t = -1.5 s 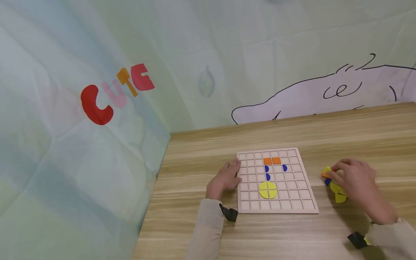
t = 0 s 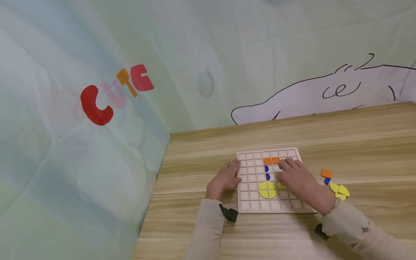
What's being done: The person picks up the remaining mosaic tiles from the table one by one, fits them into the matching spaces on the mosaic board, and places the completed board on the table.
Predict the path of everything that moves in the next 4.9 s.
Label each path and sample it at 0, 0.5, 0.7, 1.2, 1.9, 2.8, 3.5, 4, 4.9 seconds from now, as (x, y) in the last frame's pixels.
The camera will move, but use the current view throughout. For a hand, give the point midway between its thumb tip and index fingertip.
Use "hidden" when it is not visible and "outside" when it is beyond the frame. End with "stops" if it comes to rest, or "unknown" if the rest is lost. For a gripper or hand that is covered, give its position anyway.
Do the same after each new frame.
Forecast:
right hand: (273, 179) (271, 182) (271, 182) (271, 183) (272, 183) (297, 176) (336, 187) stops

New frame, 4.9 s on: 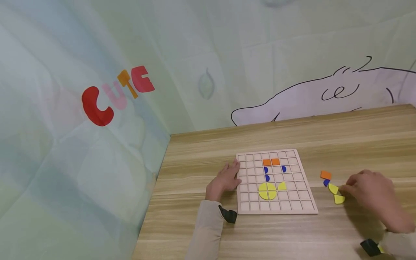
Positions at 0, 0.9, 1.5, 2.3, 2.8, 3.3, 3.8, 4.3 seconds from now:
yellow quarter-circle tile: hidden (317, 179) (296, 187) (290, 186) stops
yellow quarter-circle tile: (333, 188) (333, 188) (333, 188) (333, 188) (333, 188) (333, 188) (332, 188) (324, 183)
right hand: (333, 188) (309, 178) (286, 184) (282, 185) (294, 176) (324, 187) (323, 189) (315, 186)

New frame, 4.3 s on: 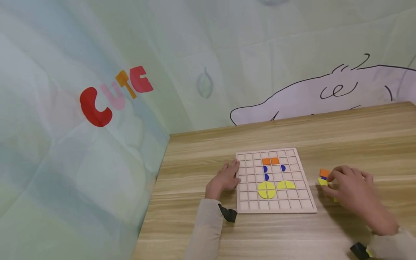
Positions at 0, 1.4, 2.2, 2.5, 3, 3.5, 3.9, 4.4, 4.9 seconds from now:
yellow quarter-circle tile: (323, 181) (282, 193) stops
yellow quarter-circle tile: (335, 200) (335, 200) (335, 200) (335, 200) (338, 197) (335, 195) (317, 190) (296, 192) (292, 194)
right hand: (314, 185) (275, 194) (293, 191) (314, 192) (328, 196) (325, 196) (307, 191) (288, 194) (287, 193)

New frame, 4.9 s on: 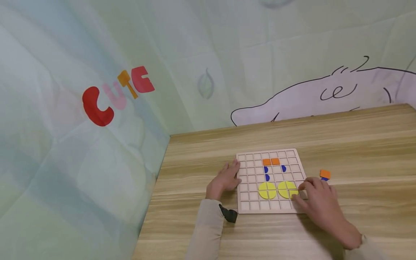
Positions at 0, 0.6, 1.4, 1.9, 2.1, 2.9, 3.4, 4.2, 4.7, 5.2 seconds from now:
blue semicircle tile: (324, 179) (324, 179) (324, 179) (323, 184) (323, 184) (317, 182) (298, 174) (287, 175) stops
right hand: (287, 193) (288, 197) (314, 181) (312, 184) (313, 186) (309, 183) (291, 173) (281, 175) stops

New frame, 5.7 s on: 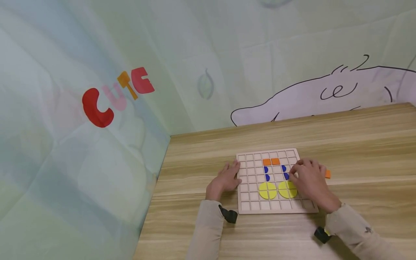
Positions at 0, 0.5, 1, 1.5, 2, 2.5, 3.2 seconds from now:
orange square tile: (328, 174) (328, 174) (328, 174) (325, 173) (321, 169) (300, 159) (285, 160)
right hand: (281, 175) (284, 172) (308, 168) (315, 174) (310, 168) (290, 159) (276, 160)

